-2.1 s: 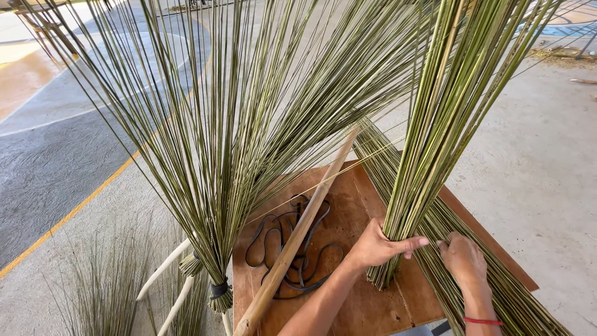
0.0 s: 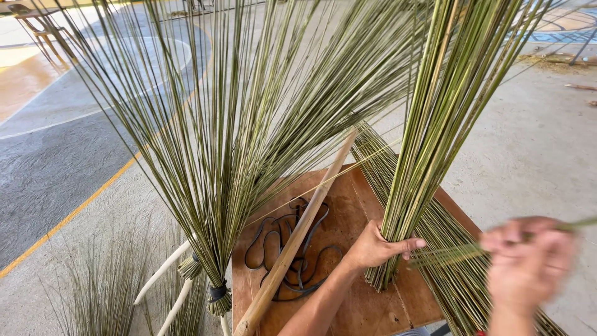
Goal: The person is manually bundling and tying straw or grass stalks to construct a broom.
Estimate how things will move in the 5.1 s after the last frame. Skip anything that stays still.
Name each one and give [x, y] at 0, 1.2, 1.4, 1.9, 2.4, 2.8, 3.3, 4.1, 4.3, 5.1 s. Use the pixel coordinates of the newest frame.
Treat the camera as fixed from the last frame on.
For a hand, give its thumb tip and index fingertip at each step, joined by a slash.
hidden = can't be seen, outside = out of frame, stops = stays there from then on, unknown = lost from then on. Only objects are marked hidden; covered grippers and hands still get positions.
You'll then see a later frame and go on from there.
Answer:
thick untied bundle of green stalks: [431, 138] [445, 146] [446, 145] [444, 143] [439, 144] [445, 146] stops
left hand: [420, 243]/[410, 244] [422, 248]/[413, 216] [415, 252]/[409, 228] [409, 257]/[403, 212] [416, 249]/[410, 245] [418, 251]/[411, 247] [416, 249]/[411, 243] [417, 249]/[410, 244] [418, 250]/[412, 240] [415, 253]/[412, 231]
right hand: [544, 242]/[525, 250] [435, 220]/[423, 193] [400, 213]/[400, 198] [384, 210]/[384, 203] [463, 242]/[471, 241] [469, 260]/[475, 260] [482, 256]/[487, 256] unknown

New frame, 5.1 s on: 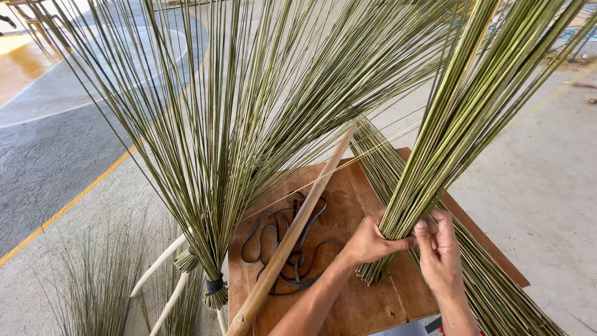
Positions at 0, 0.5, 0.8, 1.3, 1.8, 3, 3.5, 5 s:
thick untied bundle of green stalks: [450, 140] [504, 200] [527, 256] [409, 127] [383, 138] [408, 133] [411, 135] [382, 142]
left hand: [413, 246]/[411, 225] [449, 271]/[445, 260] [479, 288]/[485, 267] [388, 244]/[389, 230] [394, 233]/[382, 227] [291, 243]/[288, 244] [383, 258]/[381, 231] [388, 229]/[378, 228]
right hand: [422, 225]/[417, 219] [491, 196]/[491, 183] [565, 236]/[584, 220] [390, 160]/[378, 154] [363, 117]/[352, 109] [395, 102]/[392, 106] [411, 112]/[401, 117] [436, 203]/[445, 204]

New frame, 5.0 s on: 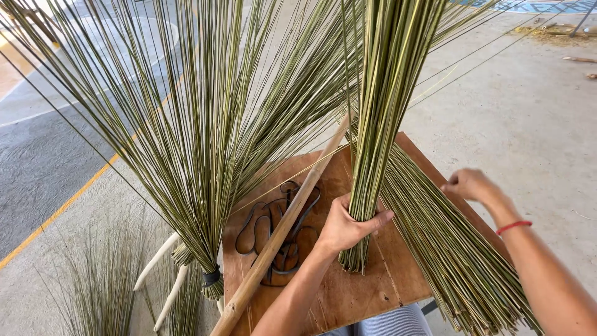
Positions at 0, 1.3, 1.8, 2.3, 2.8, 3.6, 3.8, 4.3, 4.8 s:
thick untied bundle of green stalks: [381, 126] [383, 127] [385, 127] [386, 125] [385, 132] [393, 131] [405, 129] [405, 129] [386, 130]
small bunch of green stalks: hidden [440, 187] [512, 150] [486, 134] [437, 105] hidden hidden hidden hidden
left hand: [388, 216]/[378, 215] [391, 217]/[379, 215] [393, 215]/[380, 215] [393, 216]/[381, 218] [392, 219]/[384, 213] [394, 217]/[385, 208] [396, 221]/[389, 201] [396, 228]/[390, 211] [398, 214]/[385, 219]
right hand: [438, 187]/[447, 188] [439, 187]/[444, 196] [513, 148]/[509, 156] unknown

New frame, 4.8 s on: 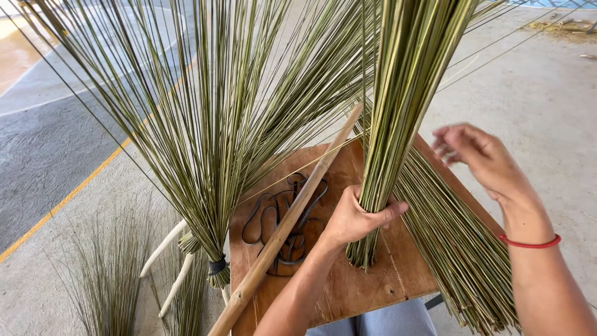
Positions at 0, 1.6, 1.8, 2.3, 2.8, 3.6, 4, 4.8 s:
thick untied bundle of green stalks: [396, 126] [397, 128] [400, 128] [405, 128] [423, 127] [398, 126] stops
few thin green stalks: hidden [531, 200] [486, 129] hidden hidden hidden hidden hidden
left hand: [405, 211]/[391, 215] [399, 217]/[386, 220] [402, 219]/[393, 218] [389, 226]/[389, 198] [402, 225]/[396, 213] [399, 226]/[386, 227] stops
right hand: [453, 147]/[435, 144] outside [441, 175]/[429, 175] [398, 194]/[391, 188] [380, 187]/[377, 162] [458, 198]/[470, 201] [451, 206]/[461, 211] [451, 200]/[456, 205]

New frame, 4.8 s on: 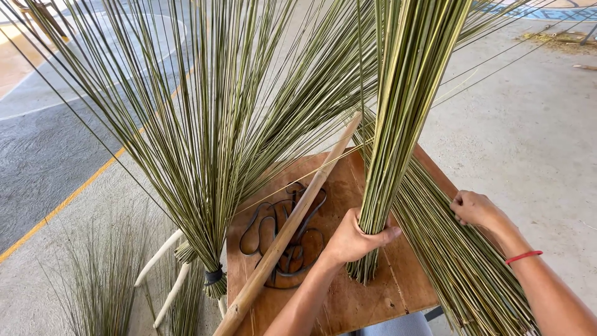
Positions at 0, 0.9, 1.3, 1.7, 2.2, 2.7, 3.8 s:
thick untied bundle of green stalks: [397, 133] [404, 134] [404, 134] [407, 133] [414, 135] [424, 135] [439, 135]
thin green stalk: hidden [458, 170] [513, 171] [499, 160] [472, 138] hidden hidden
left hand: [398, 233]/[385, 235] [399, 234]/[386, 235] [397, 233]/[383, 235] [400, 235]/[387, 234] [400, 238]/[396, 229] [396, 243]/[393, 204] [403, 243]/[394, 224]
right hand: [450, 206]/[455, 212] [473, 187]/[471, 191] [528, 182]/[529, 186] unknown

